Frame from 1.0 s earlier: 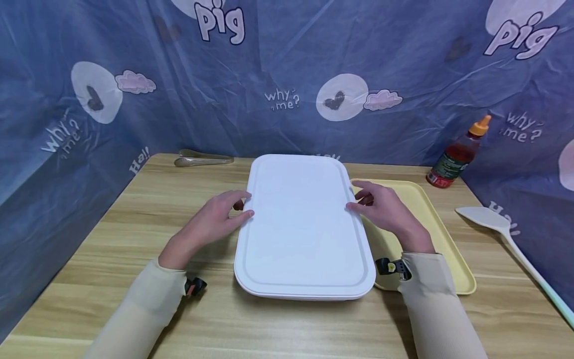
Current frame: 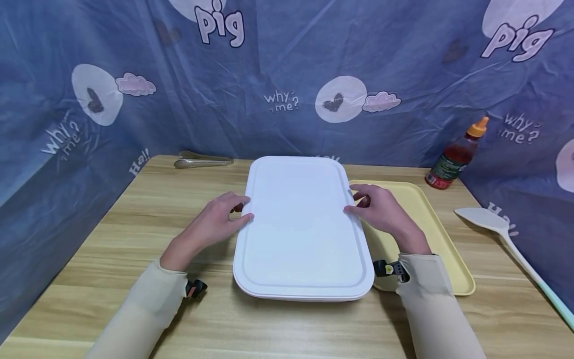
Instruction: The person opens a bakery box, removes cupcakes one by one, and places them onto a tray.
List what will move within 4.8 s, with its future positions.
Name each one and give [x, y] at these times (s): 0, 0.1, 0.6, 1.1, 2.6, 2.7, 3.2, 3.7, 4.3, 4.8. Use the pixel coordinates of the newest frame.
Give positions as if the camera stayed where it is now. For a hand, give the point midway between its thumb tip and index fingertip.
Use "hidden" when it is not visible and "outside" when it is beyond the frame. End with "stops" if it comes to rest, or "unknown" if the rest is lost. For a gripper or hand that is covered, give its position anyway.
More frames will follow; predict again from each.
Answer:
white plastic box lid: [300, 221] [300, 221] [300, 221] [301, 222] [292, 219] [290, 219] [263, 220] [230, 223] [200, 226] [177, 230]
right hand: [354, 199] [355, 199] [356, 196] [355, 198] [351, 200] [350, 201] [327, 202] [295, 204] [261, 206] [241, 208]

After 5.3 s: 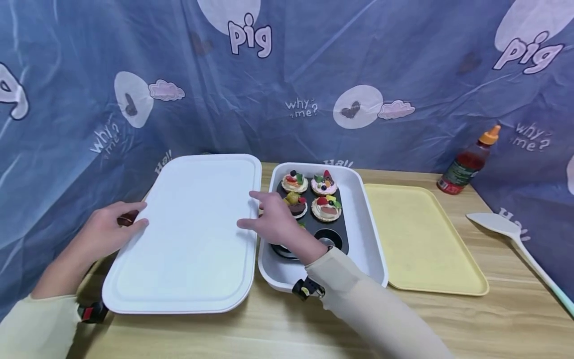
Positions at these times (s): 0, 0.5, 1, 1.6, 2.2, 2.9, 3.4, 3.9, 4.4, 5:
white plastic box lid: [194, 226] [192, 230] [193, 234] [198, 238] [199, 241] stops
left hand: [148, 214] [147, 221] [149, 226] [158, 231] [162, 233] [173, 225] [211, 216] [247, 210] [275, 205] [278, 211]
right hand: [248, 208] [236, 216] [232, 223] [231, 223] [228, 230] [228, 221] [228, 204] [263, 171] [287, 164] [296, 164]

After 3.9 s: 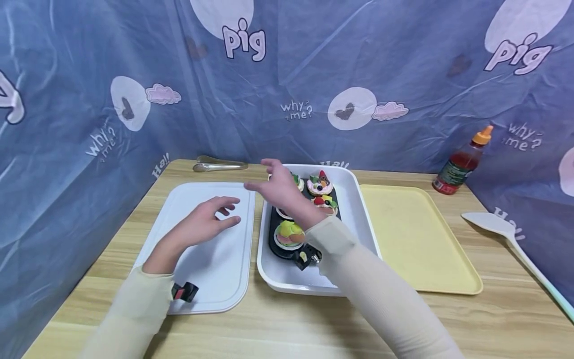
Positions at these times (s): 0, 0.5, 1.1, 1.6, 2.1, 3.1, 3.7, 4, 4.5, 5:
left hand: [242, 211] [270, 206] [273, 212] stops
right hand: [257, 172] [282, 166] [291, 165] [294, 171] [293, 177] [291, 181] [290, 183] [290, 184] [290, 179] [295, 172]

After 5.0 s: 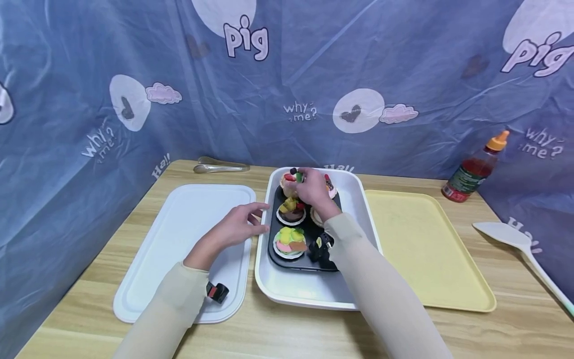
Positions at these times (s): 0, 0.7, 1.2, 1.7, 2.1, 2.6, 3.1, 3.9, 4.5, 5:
cream cupcake with fruit topping: [293, 182] [309, 179] [325, 178] [331, 179] [337, 180] [357, 175] [384, 175] [387, 193] [384, 197] [383, 197]
right hand: [298, 176] [315, 171] [332, 171] [339, 172] [346, 174] [366, 169] [395, 169] [393, 188] [390, 191] [390, 192]

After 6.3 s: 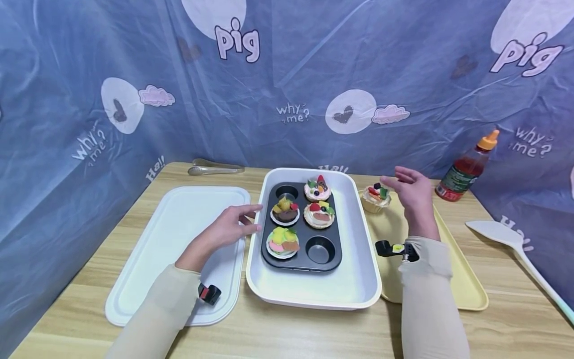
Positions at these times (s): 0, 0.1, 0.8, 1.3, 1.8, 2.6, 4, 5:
right hand: [395, 172] [394, 168] [343, 163] [326, 175] [323, 183] [318, 194] [319, 195] [319, 190]

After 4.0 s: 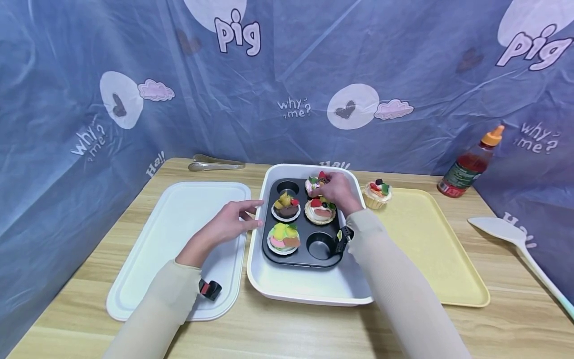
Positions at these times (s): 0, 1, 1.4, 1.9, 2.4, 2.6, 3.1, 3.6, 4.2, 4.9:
pink frosted cupcake with berries: [317, 185] [317, 185] [317, 185] [317, 185] [318, 185] [317, 185] [317, 184] [318, 183] [322, 179] [333, 179]
right hand: [320, 192] [320, 186] [320, 188] [321, 187] [321, 189] [321, 190] [321, 191] [322, 185] [328, 176] [342, 177]

